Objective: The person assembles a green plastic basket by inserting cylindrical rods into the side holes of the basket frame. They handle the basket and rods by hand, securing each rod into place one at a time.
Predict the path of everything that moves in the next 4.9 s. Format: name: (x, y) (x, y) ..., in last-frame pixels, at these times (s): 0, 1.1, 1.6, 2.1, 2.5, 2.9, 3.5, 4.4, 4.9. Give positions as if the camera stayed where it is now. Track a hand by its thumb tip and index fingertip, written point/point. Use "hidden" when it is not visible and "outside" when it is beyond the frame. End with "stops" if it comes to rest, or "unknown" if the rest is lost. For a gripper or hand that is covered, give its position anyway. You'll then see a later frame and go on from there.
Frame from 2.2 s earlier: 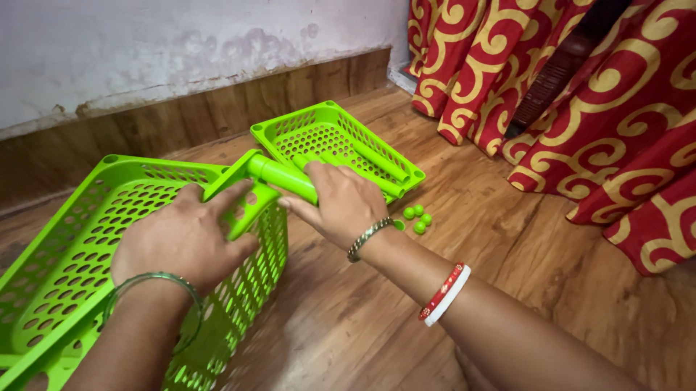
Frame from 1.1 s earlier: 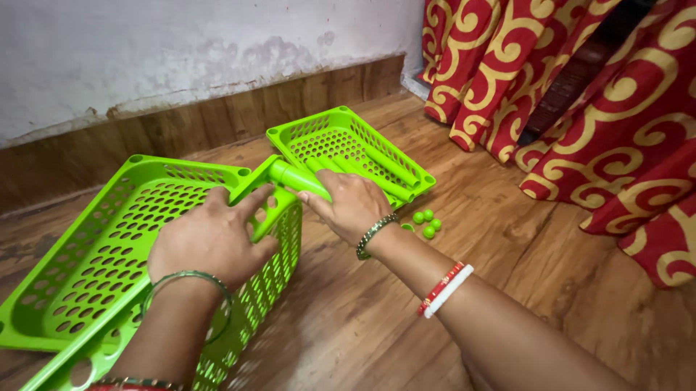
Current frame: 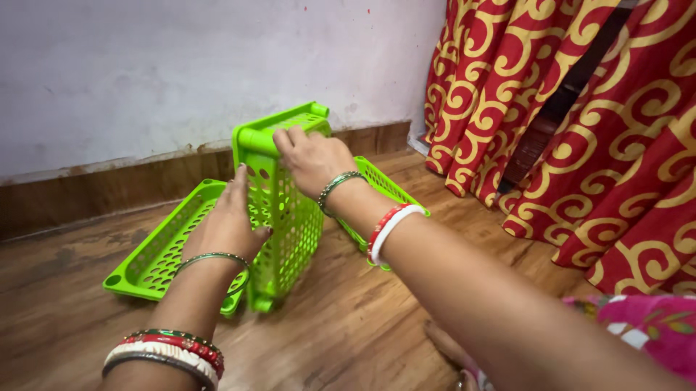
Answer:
green perforated plastic basket: (283, 206) (289, 201) (266, 219) (277, 218) (274, 218) (270, 206) (299, 178) (334, 181) (322, 195)
short green plastic tube: (274, 144) (276, 168) (289, 192) (297, 194) (286, 199) (283, 203) (309, 218) hidden hidden
left hand: (271, 234)/(239, 164) (249, 206)/(241, 149) (246, 168)/(232, 159) (251, 169)/(240, 158) (249, 166)/(238, 155) (249, 160)/(236, 146) (296, 173)/(271, 150) (329, 203)/(338, 169) (318, 214)/(329, 168)
right hand: (285, 159)/(287, 141) (286, 183)/(286, 166) (285, 207)/(294, 181) (289, 190)/(285, 198) (280, 187)/(285, 211) (277, 189)/(277, 210) (308, 229)/(289, 191) (365, 253)/(365, 235) (362, 247)/(357, 244)

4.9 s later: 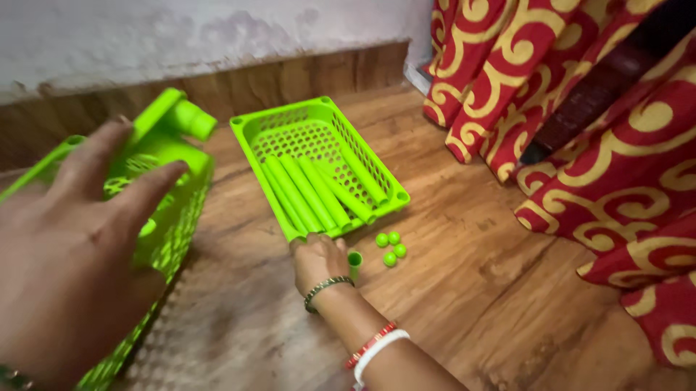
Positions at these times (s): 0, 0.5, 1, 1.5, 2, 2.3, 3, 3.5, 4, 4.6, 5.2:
green perforated plastic basket: (158, 228) (29, 298) (14, 326) (65, 312) (87, 304) (67, 310) (69, 304) (63, 319) (56, 337) (47, 356) (60, 359)
short green plastic tube: hidden (256, 237) (97, 203) (154, 227) (165, 186) (154, 184) (107, 165) (146, 175) (98, 182) (125, 193) (125, 177)
left hand: (152, 268)/(172, 165) outside/(12, 145) outside (37, 317)/(43, 141) (103, 278)/(85, 102) (119, 269)/(88, 116) (111, 232)/(122, 119) (118, 236)/(127, 119) (107, 243)/(111, 117) (114, 263)/(103, 123) (108, 254)/(93, 122)
right hand: (304, 259)/(297, 253) (261, 223)/(268, 195) (97, 213)/(127, 162) (149, 234)/(183, 191) (166, 207)/(196, 164) (154, 200)/(185, 161) (116, 197)/(137, 132) (141, 168)/(184, 168) (151, 194)/(165, 152) (145, 243)/(172, 225) (168, 197)/(180, 160)

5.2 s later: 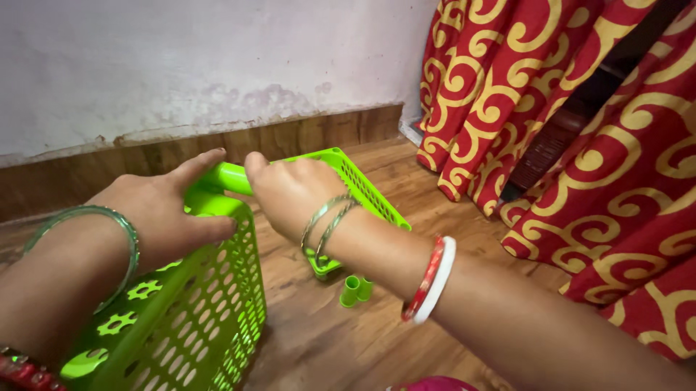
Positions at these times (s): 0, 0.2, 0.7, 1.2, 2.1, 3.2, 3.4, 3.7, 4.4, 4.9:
green perforated plastic basket: (185, 304) (176, 304) (184, 295) (184, 295) (183, 297) (167, 300) (174, 300) (168, 300) (173, 293) (166, 299)
left hand: (225, 231)/(213, 154) (229, 232)/(219, 153) (224, 225)/(220, 153) (223, 226)/(217, 158) (222, 220)/(217, 153) (215, 217)/(216, 150) (217, 217)/(218, 145) (211, 216)/(208, 149) stops
right hand: (253, 201)/(264, 177) (259, 225)/(263, 211) (243, 191)/(273, 171) (257, 218)/(258, 211) (246, 213)/(253, 203) (244, 203)/(270, 173) (244, 187)/(263, 167) (250, 150)/(251, 193) (250, 175)/(263, 160) (241, 172)/(272, 170)

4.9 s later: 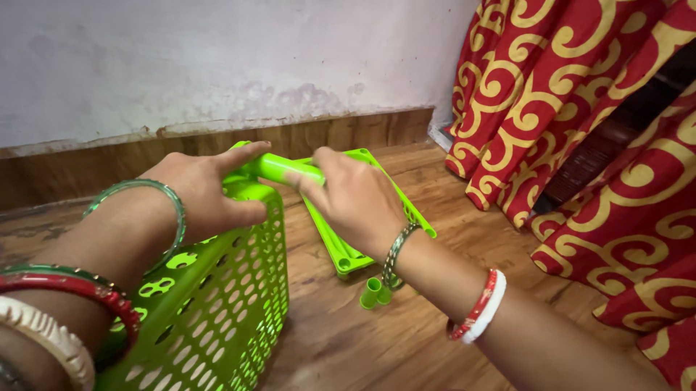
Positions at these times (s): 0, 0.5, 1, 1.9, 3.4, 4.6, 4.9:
green perforated plastic basket: (212, 293) (223, 286) (219, 292) (220, 290) (225, 287) (231, 271) (238, 271)
left hand: (258, 214)/(261, 146) (263, 216)/(266, 147) (264, 215)/(270, 147) (268, 220)/(273, 149) (266, 226)/(263, 152) stops
right hand: (290, 173)/(319, 172) (304, 170)/(310, 177) (302, 201)/(317, 161) (299, 206)/(317, 168) (309, 171)/(305, 202) (304, 180)/(313, 188) (304, 201)/(324, 175)

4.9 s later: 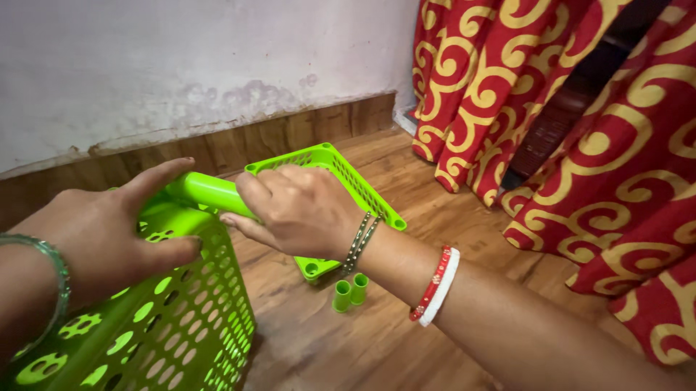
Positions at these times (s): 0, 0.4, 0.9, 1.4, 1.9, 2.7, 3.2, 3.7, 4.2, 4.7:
green perforated plastic basket: (163, 310) (153, 313) (160, 315) (152, 311) (145, 310) (149, 324) (137, 354) (127, 351) (135, 355) (134, 355)
short green plastic tube: (221, 195) (225, 197) (217, 192) (224, 194) (197, 183) (209, 187) (201, 182) (208, 193) (215, 183) (218, 186)
left hand: (188, 252)/(177, 164) (187, 250)/(180, 162) (195, 249)/(185, 160) (190, 245)/(184, 158) (179, 241)/(161, 153) (182, 241)/(160, 159) (180, 233)/(152, 161) (187, 243)/(181, 161) stops
right hand: (226, 221)/(249, 187) (221, 181)/(225, 219) (213, 216)/(240, 188) (209, 177)/(223, 209) (188, 203)/(226, 185) (214, 152)/(237, 192) (236, 180)/(244, 179) (230, 238)/(237, 227) (242, 192)/(246, 180) (237, 219)/(249, 197)

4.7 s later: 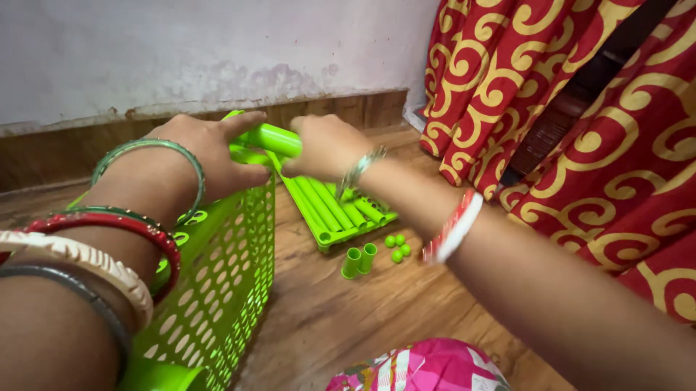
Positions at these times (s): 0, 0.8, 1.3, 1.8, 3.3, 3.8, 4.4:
green perforated plastic basket: (212, 266) (207, 261) (214, 257) (224, 241) (233, 248) (235, 252) (226, 248)
short green plastic tube: (280, 141) (267, 139) (287, 149) (291, 138) (290, 137) (288, 140) (291, 130)
left hand: (262, 178)/(256, 116) (257, 178)/(249, 116) (256, 180)/(251, 117) (265, 177)/(256, 114) (274, 178)/(228, 113) (274, 179)/(229, 107) (268, 174)/(251, 104)
right hand: (292, 170)/(303, 153) (276, 172)/(299, 138) (273, 128)/(277, 166) (285, 148)/(290, 121) (310, 119)/(312, 138) (314, 116)/(314, 149) (293, 130)/(308, 128)

